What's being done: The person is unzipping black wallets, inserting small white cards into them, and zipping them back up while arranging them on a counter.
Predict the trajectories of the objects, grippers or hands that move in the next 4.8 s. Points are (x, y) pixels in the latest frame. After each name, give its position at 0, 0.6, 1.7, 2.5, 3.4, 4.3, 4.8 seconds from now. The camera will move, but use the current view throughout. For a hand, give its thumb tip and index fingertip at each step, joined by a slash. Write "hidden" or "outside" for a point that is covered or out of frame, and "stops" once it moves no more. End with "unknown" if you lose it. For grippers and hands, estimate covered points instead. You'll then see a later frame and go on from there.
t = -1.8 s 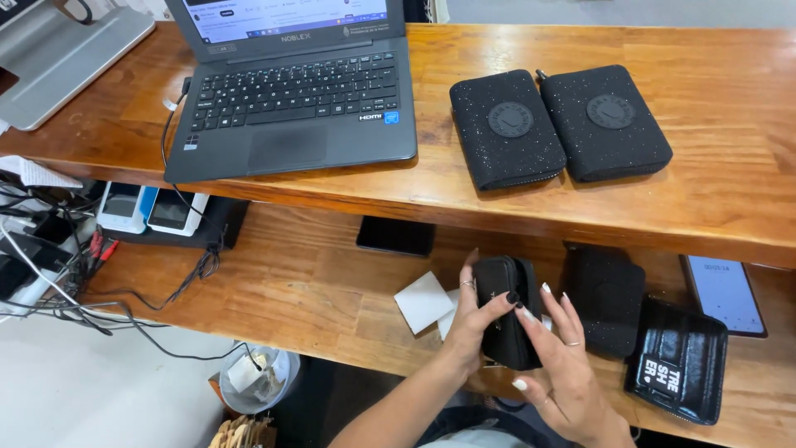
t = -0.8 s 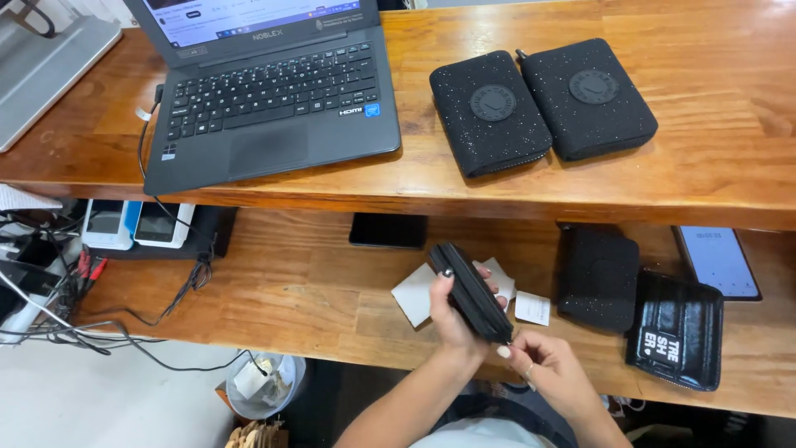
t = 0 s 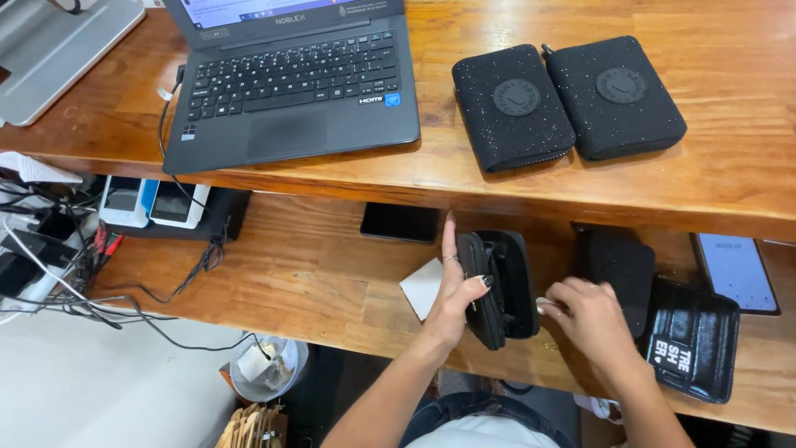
black zip wallet with metal logo: (496, 286) (534, 313) (541, 315) (530, 323) (531, 304) (520, 277) (552, 302)
small white paper tag: (544, 305) (607, 315) (589, 333) (573, 320) (556, 299) hidden hidden
left hand: (485, 279)/(450, 217) (512, 336)/(481, 237) (551, 351)/(478, 243) (536, 344)/(477, 247) (524, 320)/(470, 240) (504, 275)/(501, 262) (528, 303)/(527, 291)
right hand: (542, 306)/(552, 310) (602, 323)/(638, 311) (598, 348)/(598, 317) (593, 324)/(607, 334) (572, 306)/(576, 313) (546, 343)/(566, 328) (609, 353)/(615, 355)

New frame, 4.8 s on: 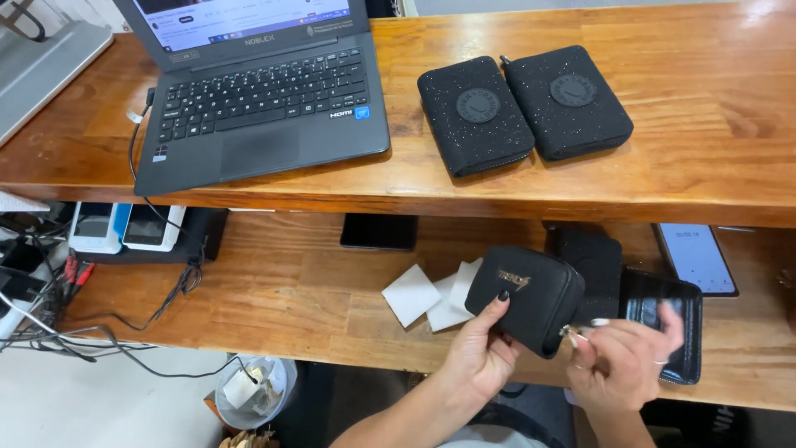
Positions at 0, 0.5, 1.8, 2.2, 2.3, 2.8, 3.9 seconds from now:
black zip wallet with metal logo: (525, 296) (536, 375) (695, 98) (681, 98) stops
speckled black zip wallet: (475, 115) (475, 115) (474, 113) (461, 185) (478, 239) (558, 343) (505, 306)
left hand: (505, 300)/(505, 289) (517, 380)/(534, 357) (539, 184)/(517, 91) (429, 233)/(487, 186) (462, 283)/(504, 262) (539, 401)/(570, 403) (480, 290)/(462, 255)
right hand: (581, 341)/(587, 343) (596, 314)/(586, 301) (723, 78)/(744, 56) (761, 201)/(719, 204) (677, 238)/(620, 225) (578, 260)/(555, 265) (523, 352)/(504, 331)

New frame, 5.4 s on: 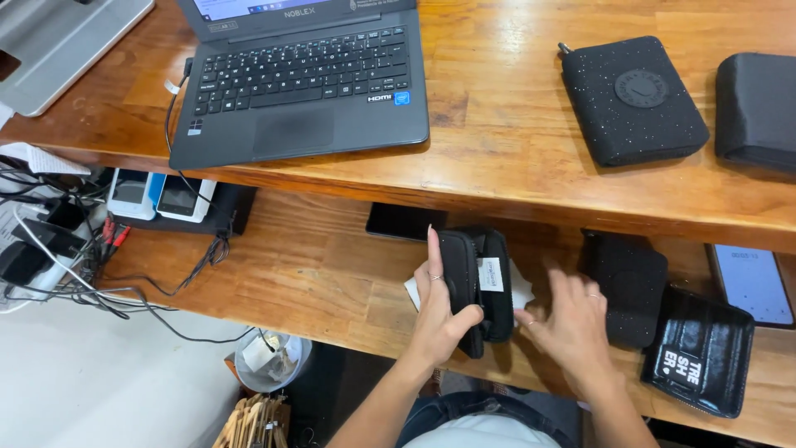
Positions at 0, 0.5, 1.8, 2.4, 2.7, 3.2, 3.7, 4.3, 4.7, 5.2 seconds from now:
speckled black zip wallet: (474, 289) (481, 290) (520, 299) (538, 310) (508, 284) (501, 284) (558, 333) (555, 381) (540, 270) (511, 109)
white square foam card: (521, 290) (544, 302) hidden hidden hidden hidden hidden hidden hidden hidden
left hand: (476, 312)/(424, 231) (476, 313)/(436, 229) (526, 324)/(469, 240) (512, 318)/(500, 269) (515, 303)/(500, 276) (497, 283)/(494, 272) (540, 345)/(549, 319) (530, 398)/(527, 353) (527, 294)/(481, 207) (497, 335)/(507, 322)
right hand: (521, 314)/(543, 264) (539, 307)/(553, 276) (525, 373)/(522, 305) (555, 343)/(621, 283) (548, 358)/(652, 283) (542, 355)/(544, 348) (644, 358)/(652, 353) (572, 320)/(560, 310) (553, 327)/(588, 261) (575, 165)/(625, 126)

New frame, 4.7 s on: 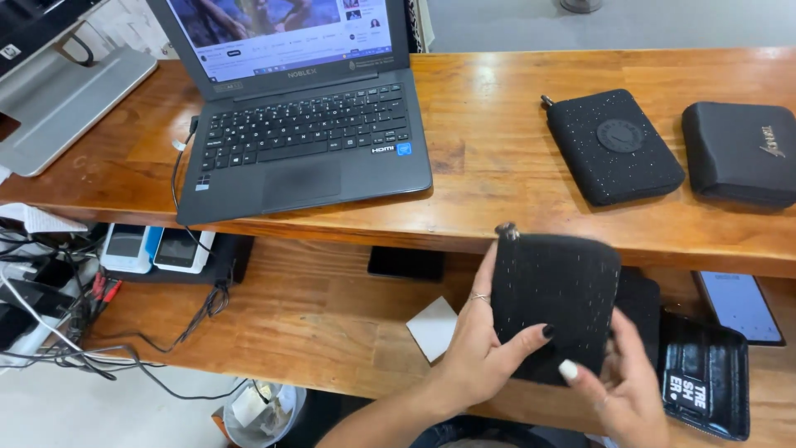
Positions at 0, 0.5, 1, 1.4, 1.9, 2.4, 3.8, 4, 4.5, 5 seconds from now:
speckled black zip wallet: (555, 306) (516, 160) stops
speckled black zip wallet: (637, 305) (637, 305) (629, 309) (626, 325) (562, 360) (539, 361) (529, 330) (525, 328) (509, 311) (535, 343)
left hand: (548, 331)/(492, 247) (521, 372)/(531, 359) (558, 398)/(560, 334) (583, 360)/(561, 312) (561, 340)/(556, 334) (531, 330)/(534, 320) (491, 311)/(503, 309) (492, 310)/(493, 307) (476, 296)/(482, 300) (498, 312)/(506, 298)
right hand: (570, 360)/(593, 293) (571, 203)/(612, 166) (579, 320)/(644, 290) (585, 347)/(638, 305) (594, 313)/(582, 293) (582, 305)/(577, 300) (575, 374)/(590, 338) (570, 363)/(584, 337) (536, 374)/(533, 361) (558, 395)/(545, 347)

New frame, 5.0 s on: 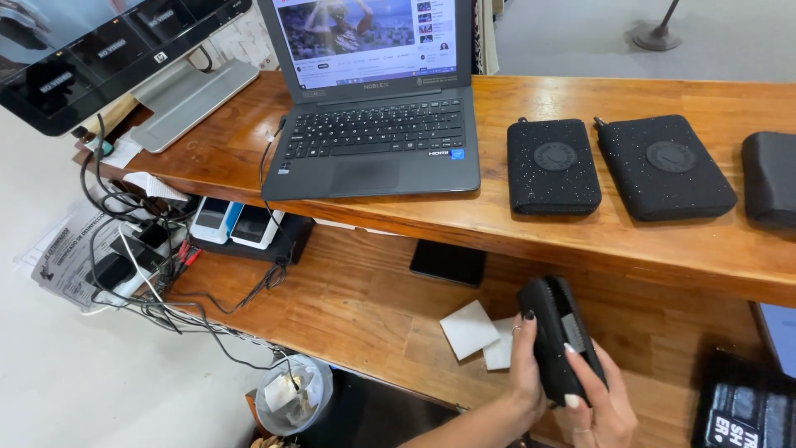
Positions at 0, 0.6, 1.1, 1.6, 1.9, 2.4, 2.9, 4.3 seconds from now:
speckled black zip wallet: (561, 341) (584, 349) (626, 351) (636, 354) (632, 350) (616, 345) (617, 349) (592, 342)
white square foam card: (500, 346) (500, 346) (500, 346) (518, 330) (526, 332) (556, 317) (599, 327) (548, 338)
left hand: (530, 319)/(540, 309) (566, 373)/(564, 336) (593, 367)/(587, 344) (525, 351)/(512, 293) (531, 371)/(524, 308) (548, 368)/(554, 305) (569, 348)/(581, 354) (581, 418)/(564, 344)
right hand: (581, 399)/(573, 354) (615, 404)/(619, 363) (611, 403)/(673, 365) (614, 397)/(677, 363) (612, 397)/(668, 359) (597, 390)/(647, 351) (587, 396)/(632, 351) (586, 390)/(631, 344)

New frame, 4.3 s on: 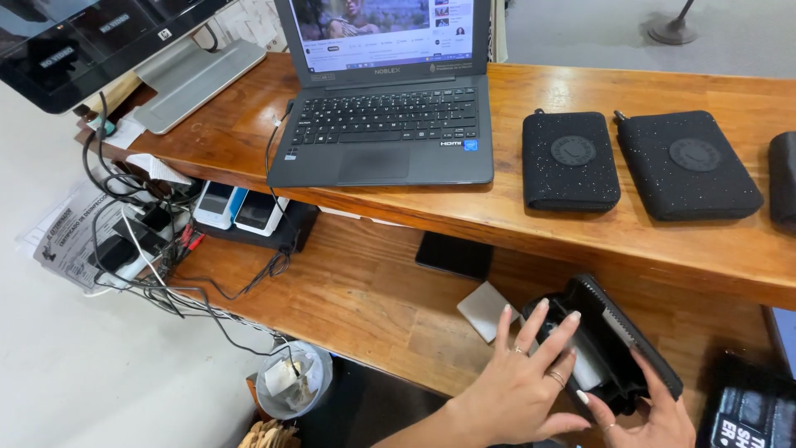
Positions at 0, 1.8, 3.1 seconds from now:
speckled black zip wallet: (601, 348) (580, 368) (570, 353)
left hand: (589, 427)/(573, 351) (634, 426)/(640, 420) (531, 302)/(538, 300)

